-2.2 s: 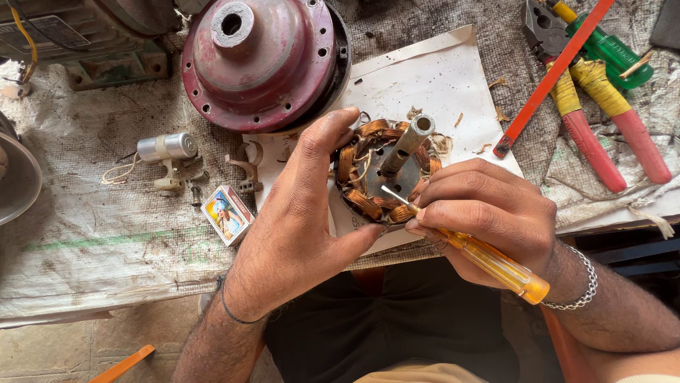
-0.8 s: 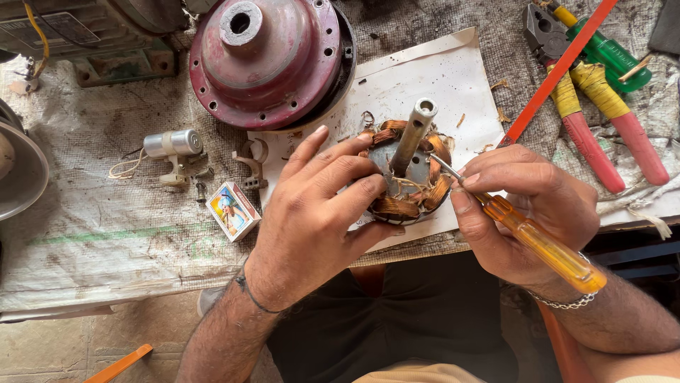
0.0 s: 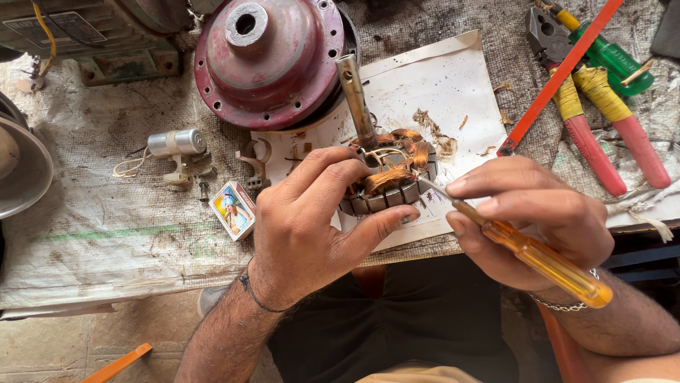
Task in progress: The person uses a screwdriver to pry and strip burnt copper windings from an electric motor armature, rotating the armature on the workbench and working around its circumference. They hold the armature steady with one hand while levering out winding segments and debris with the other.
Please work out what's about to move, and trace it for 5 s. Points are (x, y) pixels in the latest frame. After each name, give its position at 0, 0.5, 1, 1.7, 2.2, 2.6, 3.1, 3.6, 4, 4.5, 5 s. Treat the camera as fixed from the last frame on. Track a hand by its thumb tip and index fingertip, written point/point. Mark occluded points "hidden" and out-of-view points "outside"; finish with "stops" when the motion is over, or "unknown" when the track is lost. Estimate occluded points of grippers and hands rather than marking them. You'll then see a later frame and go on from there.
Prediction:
motor armature with copper windings and steel shaft: (385, 170) (386, 170) (390, 168) (398, 161) (407, 154) (412, 169) (416, 168) (417, 167) (422, 170) stops
screwdriver with translucent orange handle: (517, 242) (502, 240) (477, 245) (498, 226) (516, 211) (565, 224) (524, 246) (535, 237) (565, 238) (565, 241) (535, 252)
left hand: (409, 217)/(363, 167) (410, 216)/(364, 161) (416, 223)/(361, 152) (398, 204)/(361, 144) (384, 199)/(371, 141) (393, 216)/(394, 161) (392, 206)/(406, 145) (399, 213)/(406, 141) (407, 216)/(400, 151) (417, 220)/(415, 157) (416, 223)/(417, 159)
right hand: (453, 211)/(488, 194) (440, 213)/(484, 198) (425, 215)/(466, 208) (450, 188)/(493, 181) (463, 176)/(510, 164) (505, 180)/(541, 168) (466, 206)/(493, 194) (469, 199)/(513, 187) (483, 207)/(548, 194) (475, 210)/(541, 205) (456, 219)/(527, 210)

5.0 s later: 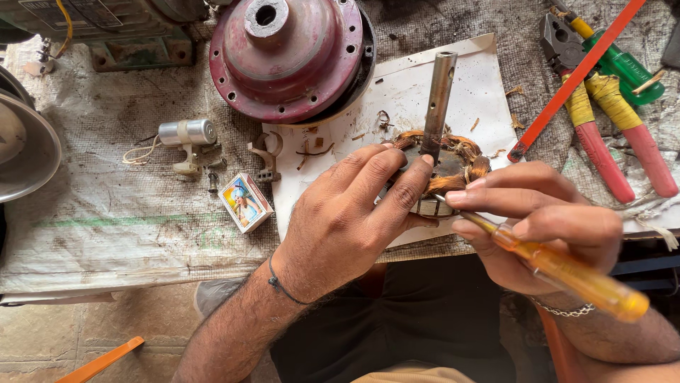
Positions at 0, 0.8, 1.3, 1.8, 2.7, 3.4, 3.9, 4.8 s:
screwdriver with translucent orange handle: (540, 255) (552, 268) (544, 266) (561, 270) (556, 254) (580, 241) (591, 230) (550, 247)
left hand: (421, 223)/(426, 159) (423, 217)/(430, 153) (423, 220)/(429, 153) (420, 213)/(428, 149) (421, 219)/(422, 147) (400, 197)/(399, 130) (431, 216)/(399, 158) (428, 210)/(420, 127)
right hand: (461, 220)/(534, 214) (479, 226)/(555, 227) (472, 225)/(547, 227) (488, 227)/(559, 224) (484, 216)/(554, 210) (498, 196)/(569, 195) (512, 185)/(580, 188) (482, 209)/(547, 201)

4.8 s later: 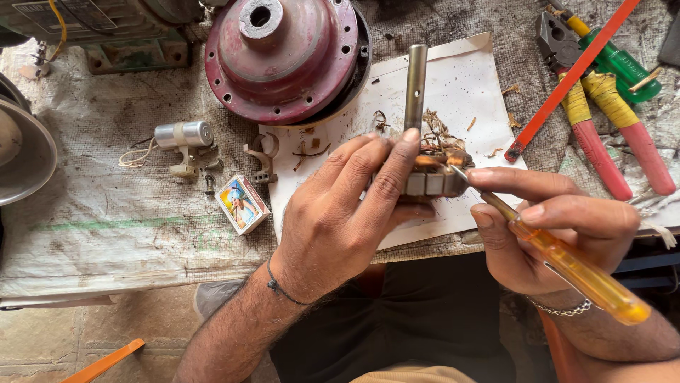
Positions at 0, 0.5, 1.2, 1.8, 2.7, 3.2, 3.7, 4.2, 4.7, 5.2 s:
motor armature with copper windings and steel shaft: (419, 170) (416, 156) (415, 154) (419, 170) (435, 151) (437, 147) (450, 148) (451, 154) (440, 168) (436, 168)
screwdriver with translucent orange handle: (548, 246) (562, 245) (565, 245) (567, 250) (547, 243) (578, 245) (624, 196) (585, 178) (598, 221) (591, 183)
left hand: (426, 210)/(417, 127) (386, 175)/(400, 111) (384, 174)/(396, 113) (392, 183)/(429, 135) (428, 217)/(423, 143) (408, 203)/(414, 119) (461, 201)/(429, 132) (448, 209)/(443, 149) (424, 178)/(429, 169) (419, 181)/(414, 176)
right hand: (480, 208)/(545, 200) (488, 207)/(559, 199) (487, 206)/(555, 200) (496, 215)/(494, 182) (481, 187)/(490, 168) (537, 180)/(557, 173) (528, 167)/(543, 155) (505, 174)/(557, 158) (515, 186)/(538, 173) (513, 170)/(523, 158)

